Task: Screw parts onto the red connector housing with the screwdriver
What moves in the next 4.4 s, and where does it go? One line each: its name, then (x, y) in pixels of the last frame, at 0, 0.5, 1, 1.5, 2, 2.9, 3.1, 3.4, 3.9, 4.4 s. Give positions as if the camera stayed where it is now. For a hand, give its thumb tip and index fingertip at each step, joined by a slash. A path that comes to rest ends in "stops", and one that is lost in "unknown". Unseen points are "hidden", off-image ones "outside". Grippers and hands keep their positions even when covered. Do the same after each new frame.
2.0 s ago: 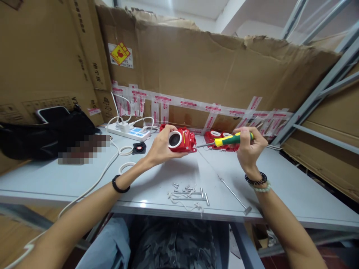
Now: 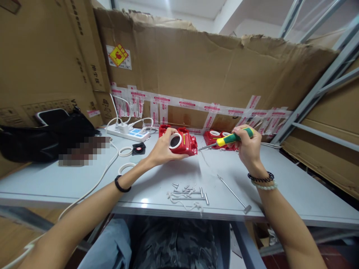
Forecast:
red connector housing with white ring: (183, 145) (184, 146) (184, 146) (184, 146) (183, 147) (182, 147) (181, 147) (179, 149) stops
green and yellow screwdriver: (227, 140) (229, 140) (230, 138) (230, 138) (228, 138) (229, 140) (227, 142) (220, 145) (214, 145) (215, 146)
left hand: (189, 156)/(179, 135) (189, 157)/(180, 137) (189, 156)/(180, 137) (188, 156)/(180, 138) (188, 155)/(180, 137) (187, 156)/(179, 138) (186, 156)/(178, 138) (185, 158)/(178, 142) (183, 159)/(176, 142) (184, 159)/(180, 141)
right hand: (235, 128)/(236, 132) (237, 130)/(238, 132) (240, 129)/(241, 131) (241, 128)/(241, 132) (238, 126)/(237, 133) (238, 130)/(239, 134) (236, 131)/(236, 136) (224, 133)/(226, 134) (216, 142)/(219, 140) (218, 135)/(218, 141)

